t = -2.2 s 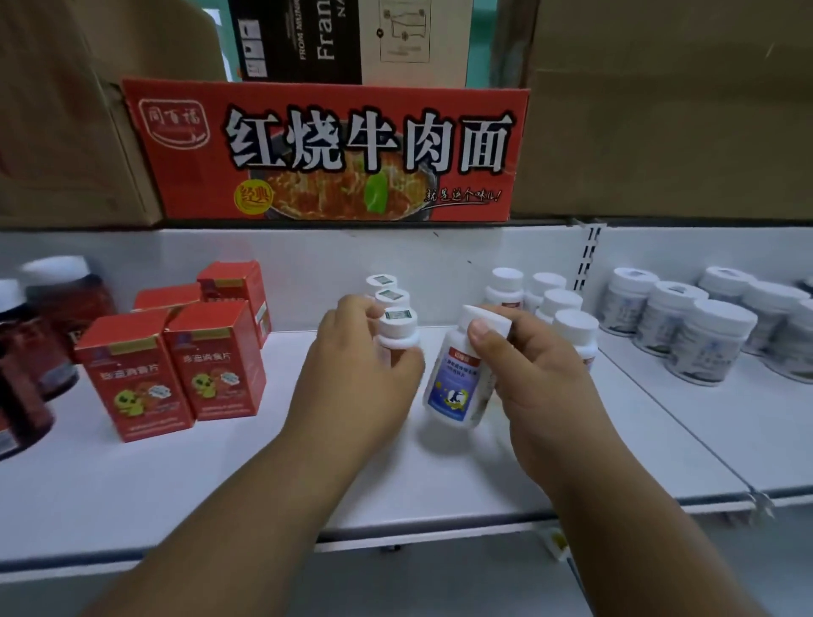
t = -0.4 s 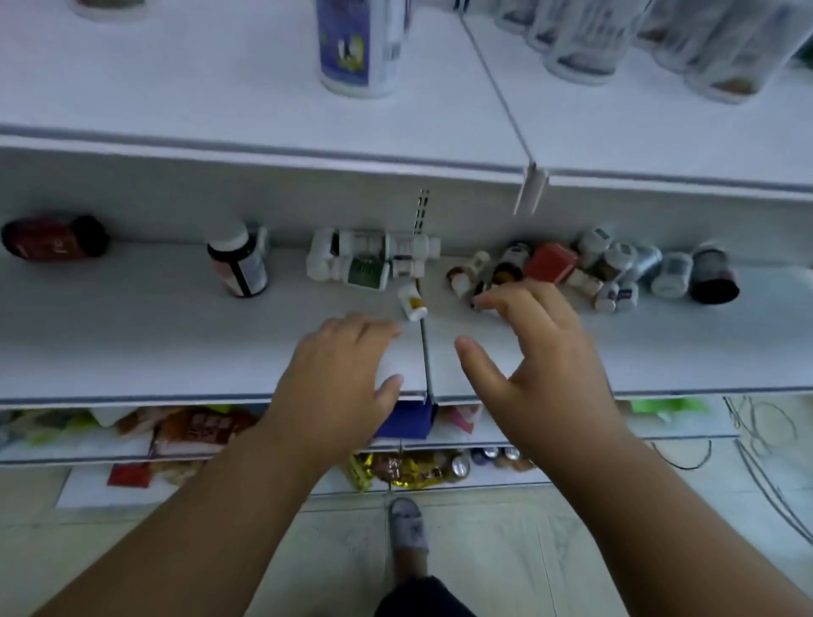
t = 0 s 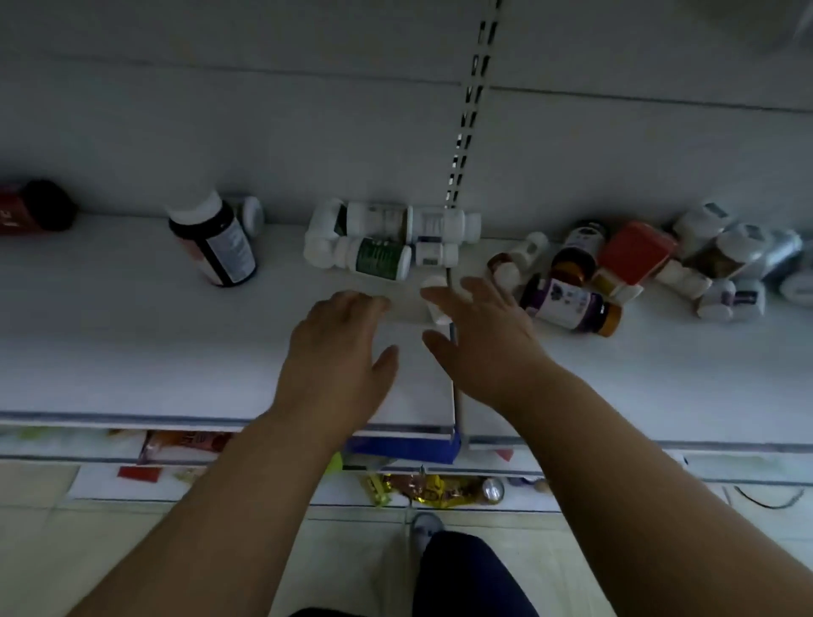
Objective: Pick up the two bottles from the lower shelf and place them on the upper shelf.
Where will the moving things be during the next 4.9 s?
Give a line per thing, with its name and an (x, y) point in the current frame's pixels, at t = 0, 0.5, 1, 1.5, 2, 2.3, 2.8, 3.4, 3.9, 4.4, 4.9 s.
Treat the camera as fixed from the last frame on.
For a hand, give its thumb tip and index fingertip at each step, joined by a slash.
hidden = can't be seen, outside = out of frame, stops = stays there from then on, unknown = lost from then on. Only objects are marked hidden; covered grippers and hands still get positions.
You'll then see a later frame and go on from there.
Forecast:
white bottle with green label: (375, 258) (387, 279) (316, 376) outside hidden hidden hidden hidden outside outside outside
small white bottle with yellow label: (436, 299) (445, 308) (442, 393) outside hidden hidden hidden hidden hidden hidden hidden
left hand: (393, 349)/(381, 307) (370, 301)/(365, 250) (369, 376)/(330, 324) unknown
right hand: (424, 330)/(423, 284) (446, 311)/(460, 291) (445, 384)/(425, 344) (150, 567)/(3, 569) unknown

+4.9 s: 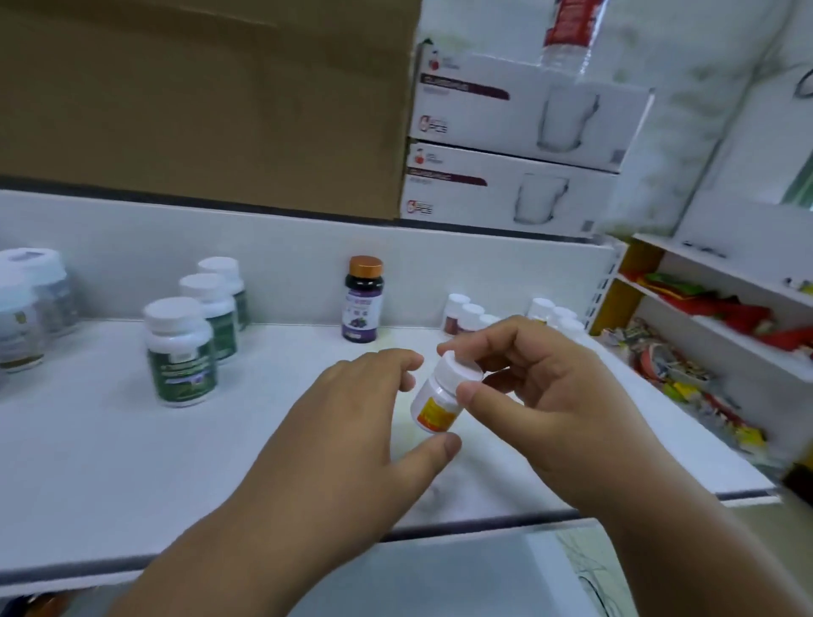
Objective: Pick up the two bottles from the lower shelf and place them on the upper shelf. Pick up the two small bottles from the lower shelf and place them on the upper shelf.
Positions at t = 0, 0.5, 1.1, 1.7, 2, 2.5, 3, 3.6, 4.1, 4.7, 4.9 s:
small white bottle with yellow label: (445, 393) (564, 343) hidden hidden hidden hidden hidden hidden (570, 341) stops
small white bottle with maroon label: (210, 557) (210, 557) (210, 557) (210, 557) (210, 557) (210, 557) (208, 591) outside outside (500, 437) (495, 377)
small white bottle with maroon label: (238, 555) (238, 555) (238, 555) (238, 555) (238, 555) (238, 555) (243, 572) outside outside (588, 448) (568, 398)
left hand: (470, 438)/(441, 340) (607, 400)/(562, 356) (571, 470)/(530, 437) outside outside (189, 615)/(192, 562) (202, 607)/(198, 572) outside outside (522, 400)/(542, 401) (517, 366)/(526, 353)
right hand: (454, 388)/(453, 361) (597, 335)/(595, 327) (592, 388)/(573, 342) outside outside (218, 590)/(221, 547) (229, 583)/(241, 551) outside outside (603, 419)/(589, 403) (568, 381)/(580, 370)

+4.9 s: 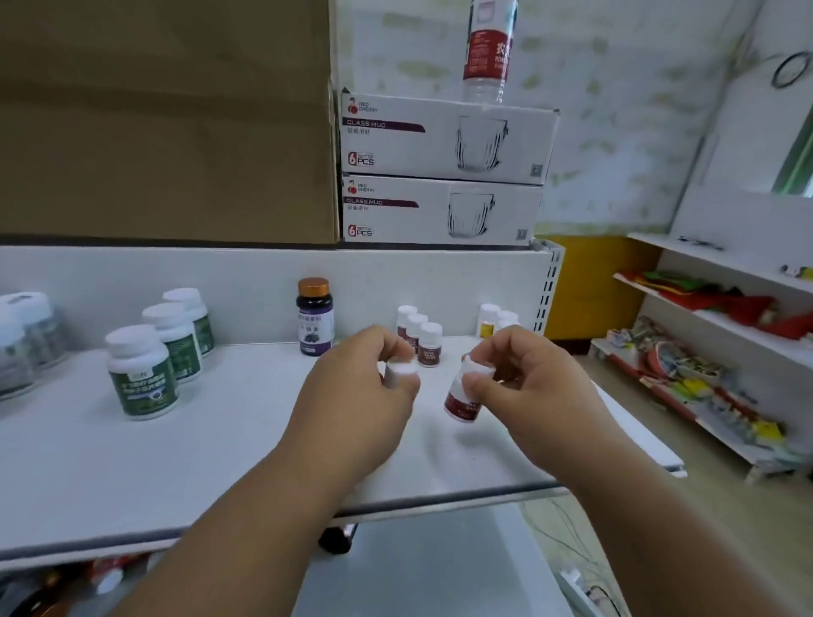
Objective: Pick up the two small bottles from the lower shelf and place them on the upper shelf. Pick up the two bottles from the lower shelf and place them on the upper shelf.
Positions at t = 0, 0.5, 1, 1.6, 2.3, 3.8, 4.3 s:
small white bottle with maroon label: (401, 375) (419, 353) (415, 348) (415, 348) hidden hidden hidden
small white bottle with maroon label: (467, 389) (450, 351) (446, 357) (446, 357) hidden hidden hidden
white jar with grey label: (292, 520) (292, 520) (292, 520) (292, 520) (292, 520) outside outside
dark bottle with pink label and white cap: (338, 537) (338, 537) (338, 537) (338, 537) (338, 537) outside outside
left hand: (412, 363)/(417, 351) (416, 340)/(418, 319) (405, 410)/(396, 385) outside (294, 612)/(277, 561) outside outside
right hand: (463, 374)/(472, 363) (446, 339)/(448, 329) (429, 352)/(431, 334) outside (326, 569)/(333, 538) outside outside

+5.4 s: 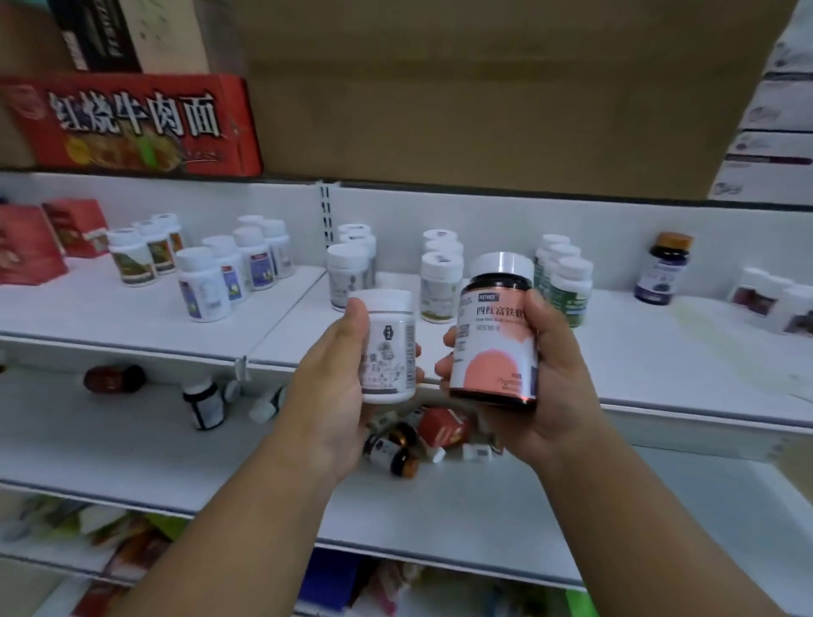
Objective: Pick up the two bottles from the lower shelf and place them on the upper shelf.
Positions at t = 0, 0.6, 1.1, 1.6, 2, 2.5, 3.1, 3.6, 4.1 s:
white jar with grey label: (384, 346) (314, 284) (182, 274) hidden hidden hidden hidden hidden hidden
dark bottle with pink label and white cap: (495, 331) (361, 283) (90, 307) outside outside outside stops
left hand: (363, 306)/(402, 323) (337, 302)/(317, 266) (32, 342)/(80, 309) outside outside outside outside outside (65, 407)/(74, 380)
right hand: (522, 296)/(452, 308) (355, 253)/(339, 252) (72, 280)/(79, 267) outside outside outside outside outside (63, 402)/(91, 384)

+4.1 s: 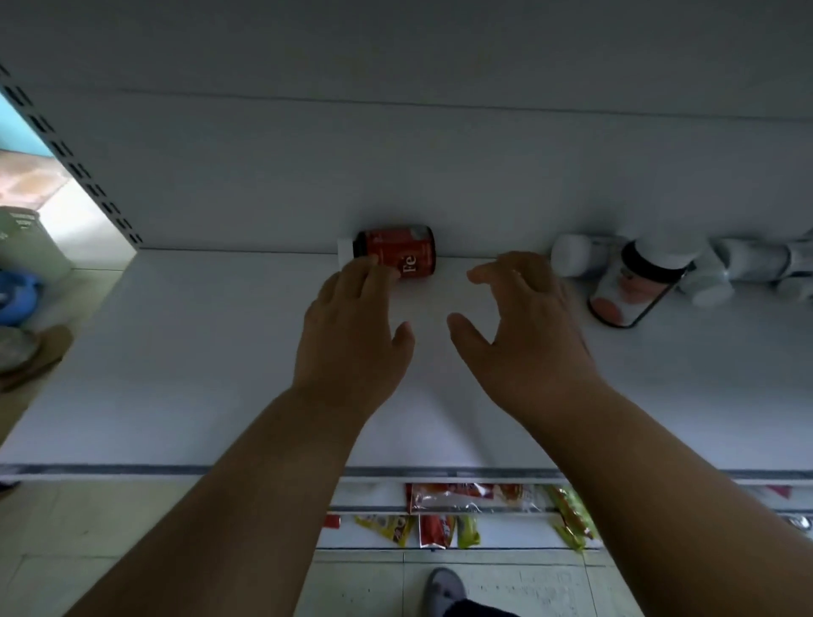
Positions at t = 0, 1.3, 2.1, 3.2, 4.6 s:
dark bottle with red Fe label: (389, 252) (526, 328) (490, 420) hidden hidden
dark bottle with pink label and white cap: (639, 280) (654, 275) (650, 386) hidden hidden
left hand: (405, 321)/(388, 266) (526, 373)/(497, 317) (526, 442)/(453, 350) unknown
right hand: (451, 314)/(469, 270) (620, 287)/(650, 237) (639, 364)/(692, 334) unknown

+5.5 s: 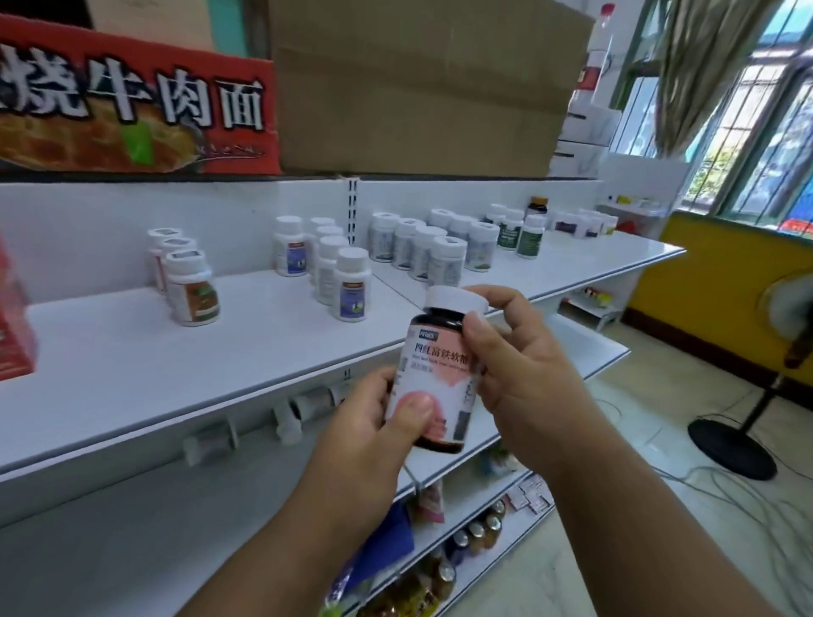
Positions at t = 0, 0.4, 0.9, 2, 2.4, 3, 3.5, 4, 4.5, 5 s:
dark bottle with pink label and white cap: (437, 369) (417, 345) outside outside outside outside hidden hidden hidden hidden
white bottle with green label: (287, 422) (287, 422) (287, 422) (287, 422) (287, 422) (287, 422) (287, 422) (287, 422) (287, 422) (275, 437)
left hand: (428, 400)/(438, 375) (433, 369)/(405, 329) outside unknown
right hand: (461, 316)/(454, 303) (446, 293)/(439, 276) outside unknown

